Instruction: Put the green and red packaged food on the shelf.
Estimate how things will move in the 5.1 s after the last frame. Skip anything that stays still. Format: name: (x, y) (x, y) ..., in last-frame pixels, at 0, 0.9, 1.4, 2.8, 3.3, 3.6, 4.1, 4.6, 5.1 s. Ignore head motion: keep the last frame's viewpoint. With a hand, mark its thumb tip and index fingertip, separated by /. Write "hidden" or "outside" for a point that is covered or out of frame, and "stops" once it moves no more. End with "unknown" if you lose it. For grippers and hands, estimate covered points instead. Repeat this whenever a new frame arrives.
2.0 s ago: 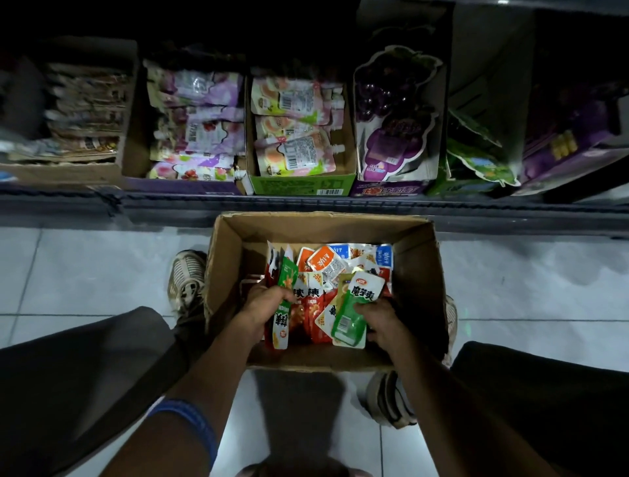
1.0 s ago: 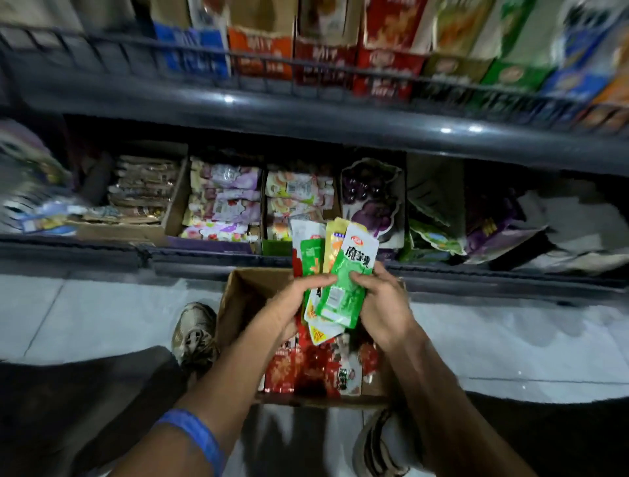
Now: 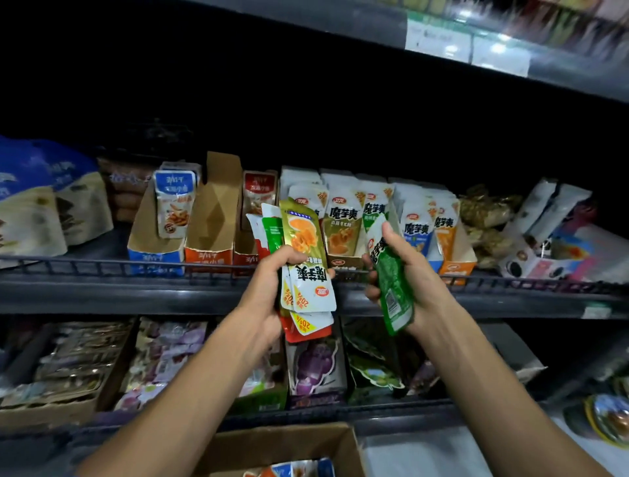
green konjac snack packet: (390, 275) (374, 214) (350, 204) stops
green konjac snack packet: (274, 239) (265, 222) (264, 225) (247, 224) (255, 232) (245, 235) (250, 231) (273, 255) (280, 252)
yellow konjac snack packet: (308, 256) (301, 241) (305, 239) (343, 223) (341, 228) (340, 230) hidden hidden hidden
yellow konjac snack packet: hidden hidden hidden (287, 235) (332, 220) (377, 193) (341, 221) (343, 209) (343, 209)
yellow konjac snack packet: hidden hidden hidden hidden (289, 251) (280, 249) (284, 238) (289, 234) (363, 189)
red konjac snack packet: (295, 325) (296, 309) (300, 309) (289, 303) (290, 312) (287, 308) (292, 306) (295, 304) (295, 300)
left hand: (308, 258)/(319, 256) (302, 243)/(313, 241) (309, 249)/(314, 238) (294, 239)/(298, 230) (304, 245)/(304, 236) (292, 243)/(297, 238) (297, 239)/(300, 232) (302, 240)/(306, 233) (294, 240)/(302, 237)
right hand: (385, 219)/(365, 244) (398, 192)/(393, 192) (326, 235)/(334, 229) (350, 197)/(345, 171) (334, 237)/(344, 227) (403, 189)/(403, 168) (354, 213)/(352, 183) (330, 246)/(337, 241) (378, 171)/(379, 159)

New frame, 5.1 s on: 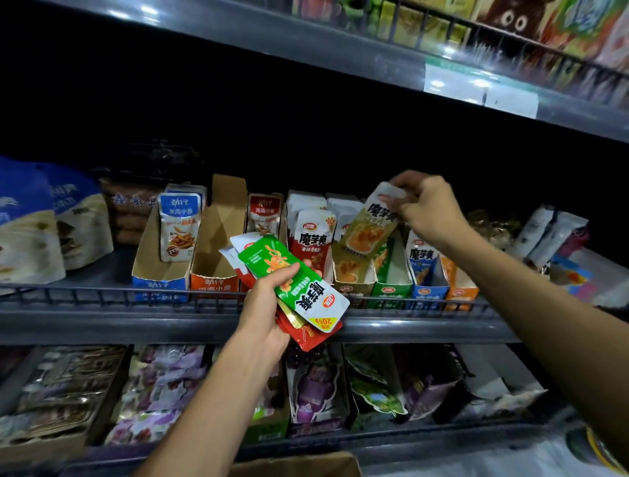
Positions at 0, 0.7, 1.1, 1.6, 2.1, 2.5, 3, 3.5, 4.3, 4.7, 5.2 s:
green konjac snack packet: (292, 282) (291, 282) (294, 281) (304, 283) (440, 202) (402, 217) (384, 242) stops
yellow konjac snack packet: (374, 219) (342, 255) (359, 254) (359, 254) (359, 254) (359, 254) (359, 254) (359, 254) (359, 254) hidden hidden
yellow konjac snack packet: (293, 315) (293, 316) (294, 316) (303, 318) (293, 283) (296, 282) (304, 279) (329, 277) (381, 223) (357, 250) (358, 240)
red konjac snack packet: (306, 331) (308, 336) (308, 336) (315, 338) (313, 331) (310, 336) (317, 336) (337, 342) (314, 299) (317, 294) (358, 240)
red konjac snack packet: hidden hidden hidden hidden hidden hidden hidden hidden hidden (281, 251) (283, 272)
left hand: (305, 270)/(312, 266) (307, 261)/(307, 258) (307, 264)/(309, 261) (319, 265)/(320, 264) (309, 276)/(316, 266) (310, 277)/(317, 266) (317, 277)/(322, 268) (342, 276)/(340, 267) (322, 280)/(323, 270) (324, 271)/(316, 262) (296, 262)/(300, 255)
right hand: (386, 200)/(387, 188) (357, 268)/(357, 242) (343, 309)/(342, 290) (328, 299)/(335, 298) (459, 193)/(461, 183) (421, 185)/(420, 162) (396, 212)/(391, 200) (340, 289)/(341, 266) (380, 234)/(382, 221) (356, 254)/(365, 247) (361, 247)/(365, 241)

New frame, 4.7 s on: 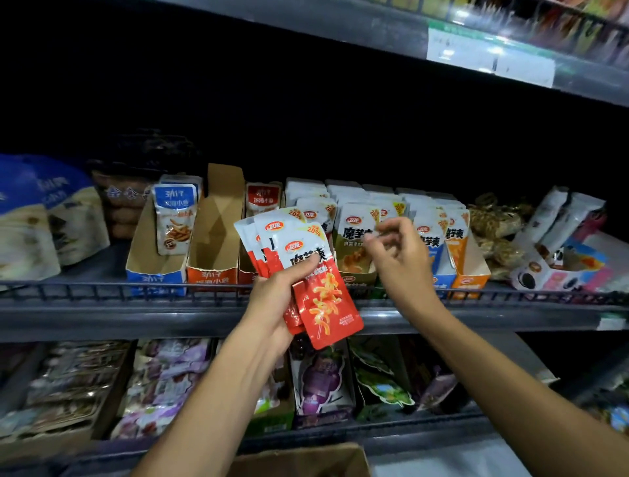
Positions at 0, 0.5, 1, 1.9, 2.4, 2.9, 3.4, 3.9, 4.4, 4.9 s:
yellow konjac snack packet: (358, 238) (358, 231) (359, 225) stops
red konjac snack packet: (316, 285) (358, 228) (312, 239) hidden hidden hidden hidden hidden hidden hidden
red konjac snack packet: (278, 241) (281, 263) (265, 260) (328, 210) (312, 234) hidden hidden hidden hidden hidden
red konjac snack packet: hidden (242, 241) (229, 244) (263, 265) (277, 264) (301, 267) (310, 236) hidden hidden hidden
red konjac snack packet: hidden (227, 237) (213, 239) (224, 239) (234, 245) (254, 249) (261, 254) (313, 248) (312, 239) (312, 235)
left hand: (324, 261)/(315, 252) (294, 252)/(298, 245) (282, 250)/(278, 244) (271, 253)/(277, 247) (285, 259)/(279, 248) (305, 269)/(297, 253) (277, 256)/(273, 243) (309, 267)/(305, 252) (289, 292)/(284, 257) (265, 416)/(262, 368)
right hand: (357, 242)/(366, 234) (362, 235)/(367, 228) (321, 242)/(336, 228) (343, 213)/(345, 211) (320, 233)/(326, 236) (315, 256)/(317, 258) (322, 236)/(326, 233) (325, 238)/(325, 239) (323, 241)/(336, 235) (316, 452)/(317, 441)

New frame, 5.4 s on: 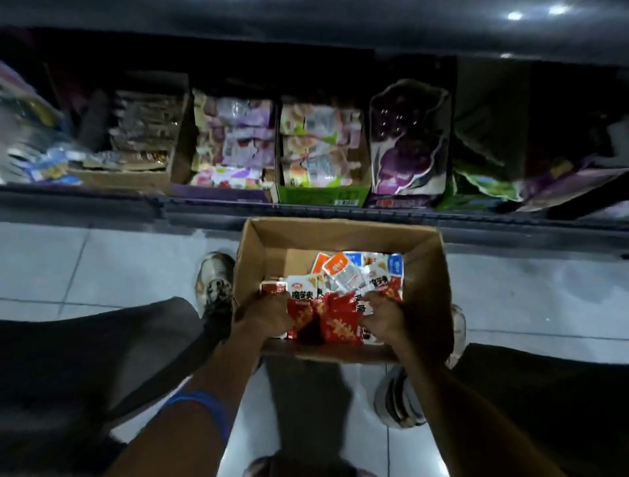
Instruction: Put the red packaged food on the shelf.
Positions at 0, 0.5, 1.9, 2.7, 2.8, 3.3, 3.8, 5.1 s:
red konjac snack packet: (342, 317) (345, 320) (396, 43) outside outside outside outside outside
left hand: (299, 317)/(293, 298) (313, 312)/(307, 292) (383, 116)/(428, 99) (466, 71)/(477, 22) (462, 79)/(479, 24) outside outside outside
right hand: (356, 317)/(362, 296) (355, 332)/(355, 306) (430, 15)/outside outside outside outside unknown

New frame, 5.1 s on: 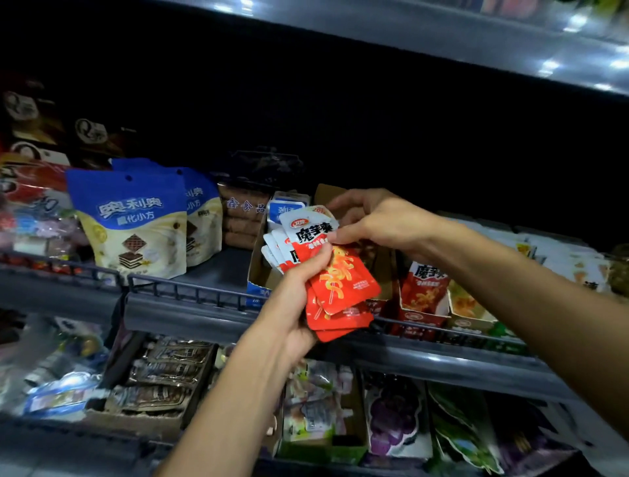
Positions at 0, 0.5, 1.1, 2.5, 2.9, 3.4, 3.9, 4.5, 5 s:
red konjac snack packet: (330, 258) (476, 224) (460, 253) hidden hidden hidden hidden hidden hidden
red konjac snack packet: (339, 317) (414, 305) (525, 327) (558, 308) (558, 308) hidden hidden hidden hidden
red konjac snack packet: hidden (356, 275) (448, 296) (479, 328) (546, 265) (481, 293) (493, 288) (493, 288) hidden
red konjac snack packet: hidden (310, 267) (374, 278) (384, 293) (393, 313) (386, 310) (408, 317) (484, 272) (437, 282)
red and white fish snack packet: hidden hidden hidden (374, 311) (357, 293) (350, 292) (363, 303) (408, 315) (405, 311)
left hand: (340, 247)/(343, 251) (381, 284)/(387, 280) (451, 306)/(437, 295) (430, 299)/(429, 294) (403, 299)/(414, 298) (397, 294)/(405, 291) (419, 311)/(412, 297) (426, 313)/(420, 313) (425, 313)/(417, 306)
right hand: (321, 232)/(322, 212) (480, 235)/(489, 229) (461, 298)/(453, 284) (431, 316)/(436, 300) (496, 280)/(501, 280) (451, 298)/(460, 300) (431, 301)/(432, 295) (487, 288)/(494, 277) (446, 309)/(443, 295)

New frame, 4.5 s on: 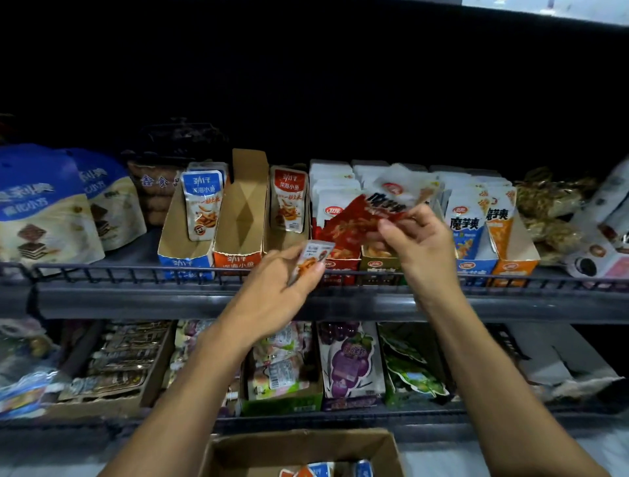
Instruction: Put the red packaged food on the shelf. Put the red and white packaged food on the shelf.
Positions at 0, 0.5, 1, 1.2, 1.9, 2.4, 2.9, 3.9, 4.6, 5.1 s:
red konjac snack packet: (375, 209) (342, 227) (342, 228) (342, 228) (342, 228) (342, 228) (342, 228) hidden hidden hidden
red and white fish snack packet: (310, 262) (309, 259) (296, 262) (303, 244) (289, 168) (289, 203) (264, 203) hidden hidden hidden
left hand: (320, 257)/(323, 258) (321, 256)/(323, 253) (307, 234)/(310, 239) (293, 226)/(309, 225) (278, 259)/(282, 257) (275, 258)/(270, 247) (259, 291)/(233, 236) outside outside outside
right hand: (378, 225)/(382, 213) (350, 251)/(346, 239) (338, 241)/(354, 268) (319, 268)/(323, 267) (288, 132)/(290, 126) (290, 171)/(289, 161) (301, 241)/(326, 168) outside outside outside

